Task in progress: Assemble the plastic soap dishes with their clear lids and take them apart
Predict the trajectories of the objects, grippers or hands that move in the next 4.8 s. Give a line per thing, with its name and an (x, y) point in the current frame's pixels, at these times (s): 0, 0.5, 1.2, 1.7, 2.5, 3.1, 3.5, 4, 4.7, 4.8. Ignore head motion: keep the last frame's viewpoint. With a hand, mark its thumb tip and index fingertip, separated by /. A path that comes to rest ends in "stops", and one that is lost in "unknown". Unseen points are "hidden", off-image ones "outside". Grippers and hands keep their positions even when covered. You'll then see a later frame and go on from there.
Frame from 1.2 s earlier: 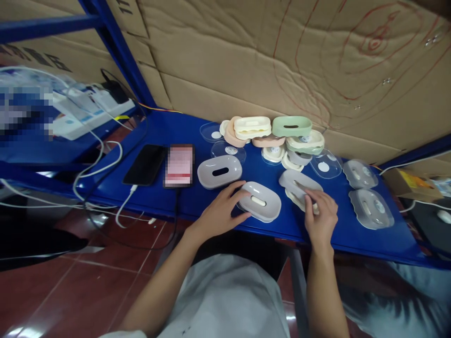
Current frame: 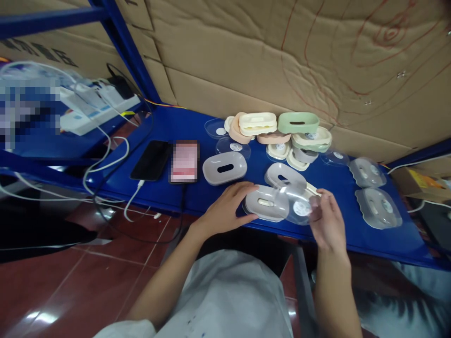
grey soap dish with cream base: (266, 203) (268, 200) (267, 200) (265, 203) (280, 208) (343, 193) (345, 191) stops
grey slotted soap dish: (285, 177) (285, 177) (285, 177) (285, 177) (285, 177) (285, 177) (285, 177) (285, 177) (273, 175) (271, 175)
grey slotted soap dish: (225, 168) (225, 168) (225, 168) (225, 168) (225, 168) (228, 167) (230, 168) (231, 169) (234, 174) (232, 174)
cream soap dish base: (310, 192) (310, 192) (310, 192) (310, 192) (310, 192) (310, 192) (310, 192) (310, 192) (272, 206) (269, 205)
clear lid with sticker: (296, 204) (276, 198) (269, 197) (267, 201) (281, 206) (344, 191) (347, 189) stops
left hand: (255, 215)/(260, 188) (256, 215)/(262, 191) (257, 216)/(260, 190) (255, 217)/(257, 189) (257, 219)/(261, 186) (232, 188)/(233, 173) (232, 189)/(235, 177) (232, 188)/(237, 177) (231, 189)/(236, 181) (236, 195)/(242, 187)
right hand: (324, 192)/(317, 192) (291, 197)/(287, 185) (270, 218)/(274, 189) (267, 221)/(266, 195) (278, 223)/(285, 200) (337, 199)/(352, 188) (336, 200)/(360, 187) (327, 205)/(328, 196) (279, 209)/(276, 192) (267, 197)/(269, 177)

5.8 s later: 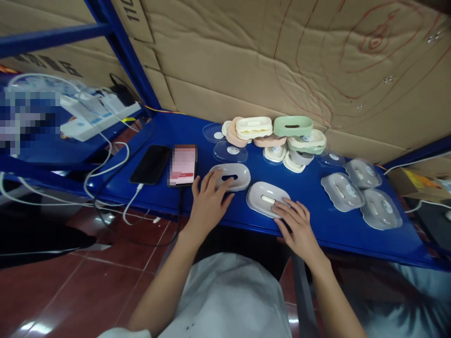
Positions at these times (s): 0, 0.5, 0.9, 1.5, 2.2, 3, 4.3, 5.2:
grey slotted soap dish: (268, 198) (294, 178) stops
grey slotted soap dish: (230, 177) (230, 175) (234, 183) (230, 184) (236, 188) (249, 191) (287, 195) (248, 200)
clear lid with sticker: (230, 152) (230, 152) (242, 162) (231, 178) (255, 167) (259, 168) stops
clear lid with sticker: (214, 133) (214, 133) (214, 133) (214, 133) (214, 133) (211, 142) (221, 154) (221, 154)
cream soap dish base: (254, 125) (254, 125) (254, 125) (254, 125) (254, 125) (254, 125) (252, 214) (247, 202)
left hand: (231, 192)/(235, 180) (225, 190)/(228, 181) (228, 198)/(230, 190) (229, 197)/(228, 175) (228, 201)/(233, 195) (214, 151)/(217, 152) (238, 237)/(237, 224) (233, 214)/(238, 198)
right hand: (277, 221)/(270, 210) (265, 179)/(258, 165) (253, 177)/(249, 164) (246, 195)/(235, 181) (265, 175)/(259, 165) (250, 208)/(248, 194) (293, 211)/(291, 198) (254, 218)/(247, 205)

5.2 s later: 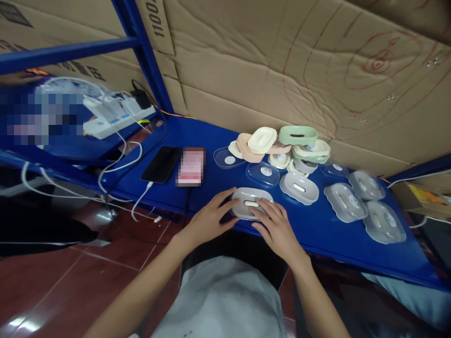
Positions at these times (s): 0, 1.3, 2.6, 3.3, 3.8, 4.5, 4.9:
grey slotted soap dish: (299, 188) (299, 188) (301, 189) (303, 187) (295, 184) (290, 183) (278, 192)
grey slotted soap dish: (252, 204) (243, 205) (263, 208) (266, 198) (235, 176) stops
clear lid with sticker: (263, 174) (251, 193) (265, 206) (268, 196) (236, 174) stops
clear lid with sticker: (335, 170) (335, 170) (335, 170) (335, 170) (334, 168) (341, 167) (292, 195)
left hand: (236, 216)/(242, 201) (235, 221)/(236, 188) (251, 221)/(261, 195) (255, 209)/(261, 186) (251, 198)/(261, 183) (272, 197)/(281, 193) (263, 205)/(271, 197)
right hand: (257, 221)/(250, 208) (264, 210)/(259, 198) (311, 206)/(307, 194) (306, 208)/(302, 195) (336, 174)/(334, 166) (342, 175)/(340, 164) (299, 216)/(299, 193)

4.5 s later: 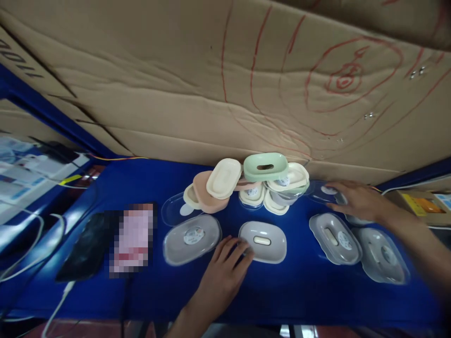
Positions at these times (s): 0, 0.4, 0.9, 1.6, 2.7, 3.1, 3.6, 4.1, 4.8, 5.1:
grey slotted soap dish: (263, 241) (248, 266) (246, 265) (284, 246) (320, 195) stops
grey slotted soap dish: (192, 239) (192, 239) (192, 239) (211, 251) (258, 248) (303, 237) stops
clear lid with sticker: (193, 238) (193, 238) (193, 238) (212, 249) (260, 246) (305, 236) stops
clear lid with sticker: (326, 192) (268, 261) (250, 261) (286, 244) (322, 192) stops
clear lid with sticker: (179, 208) (179, 208) (179, 208) (179, 208) (179, 208) (192, 224) (224, 254) (250, 247) (256, 227) (256, 227)
cream soap dish base: (190, 197) (190, 197) (190, 197) (190, 197) (190, 197) (190, 197) (190, 197) (190, 197) (203, 206) (208, 244)
pink slotted soap dish: (207, 193) (207, 193) (207, 193) (207, 193) (207, 193) (207, 193) (213, 212) (227, 225) (225, 262) (243, 256)
left hand: (244, 262)/(255, 253) (231, 283)/(240, 269) (231, 281)/(236, 260) (201, 281)/(209, 264) (227, 250)/(233, 230) (200, 251)/(204, 234) (196, 251)/(210, 233) (219, 252)/(225, 244) (204, 239)/(208, 226) (201, 269)/(201, 263)
right hand: (329, 203)/(325, 187) (279, 291)/(274, 261) (257, 287)/(246, 269) (285, 264)/(288, 242) (264, 281)/(259, 254) (276, 261)/(268, 241) (238, 279)/(231, 266) (256, 271)/(256, 251) (238, 289)/(227, 275) (255, 287)/(248, 268)

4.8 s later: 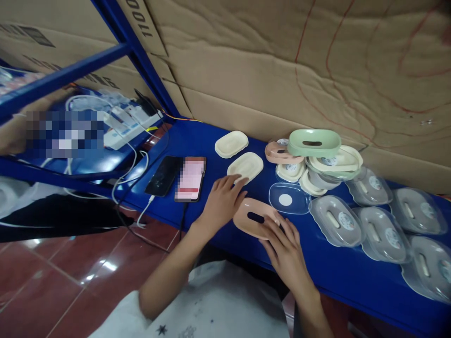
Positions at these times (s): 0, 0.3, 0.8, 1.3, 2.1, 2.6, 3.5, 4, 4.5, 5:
clear lid with sticker: (289, 199) (289, 199) (289, 199) (289, 199) (290, 206) (263, 219) (249, 216) (249, 216) (246, 215) (245, 213)
cream soap dish base: (245, 168) (244, 200) (251, 221) (252, 219) (262, 224) hidden hidden hidden hidden hidden
pink slotted soap dish: (256, 218) (274, 218) (251, 221) (253, 219) (262, 224) (262, 224) (247, 219) (247, 219) (244, 217) (243, 216)
left hand: (244, 193)/(248, 184) (236, 216)/(237, 212) (235, 235)/(245, 220) (237, 236)/(245, 222) (251, 239)/(256, 215) (251, 240)/(259, 220) (236, 230)/(242, 212) (236, 230)/(238, 213) (234, 230)/(235, 215) (233, 229)/(235, 209)
right hand: (265, 241)/(258, 227) (281, 244)/(279, 226) (263, 244)/(253, 230) (275, 235)/(274, 215) (311, 210)/(305, 199) (277, 218)/(274, 202) (243, 239)/(242, 208) (242, 241)/(240, 207) (241, 237)/(237, 207) (241, 236)/(235, 209)

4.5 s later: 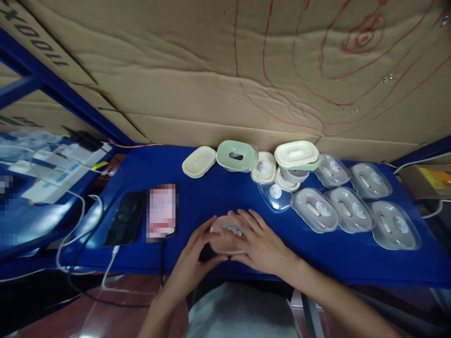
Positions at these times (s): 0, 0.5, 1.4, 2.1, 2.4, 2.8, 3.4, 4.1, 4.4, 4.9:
clear lid with sticker: (230, 233) (229, 232) (236, 230) (239, 231) (334, 187) (352, 174) (353, 178) stops
cream soap dish base: (199, 161) (199, 161) (199, 161) (199, 161) (199, 161) (199, 161) (199, 161) (199, 160) (218, 211) (229, 220)
pink slotted soap dish: (228, 237) (228, 236) (235, 233) (237, 235) (333, 191) (349, 176) (351, 180) stops
green slotted soap dish: (236, 156) (236, 156) (236, 156) (236, 156) (236, 156) (236, 156) (233, 164) (242, 209) (245, 203) (227, 221)
left hand: (222, 252)/(219, 237) (222, 251)/(217, 230) (226, 248)/(224, 230) (230, 252)/(227, 229) (227, 247)/(227, 223) (228, 243)/(234, 227) (236, 183)/(238, 175) (208, 183)/(209, 173) (213, 228)/(215, 220) (222, 241)/(226, 225)
right hand: (231, 257)/(218, 228) (231, 256)/(217, 231) (240, 258)/(229, 233) (245, 256)/(234, 233) (325, 211)/(346, 189) (337, 182)/(360, 166) (268, 209)/(264, 194) (256, 225)/(248, 217) (261, 220)/(253, 213) (251, 228)/(240, 220)

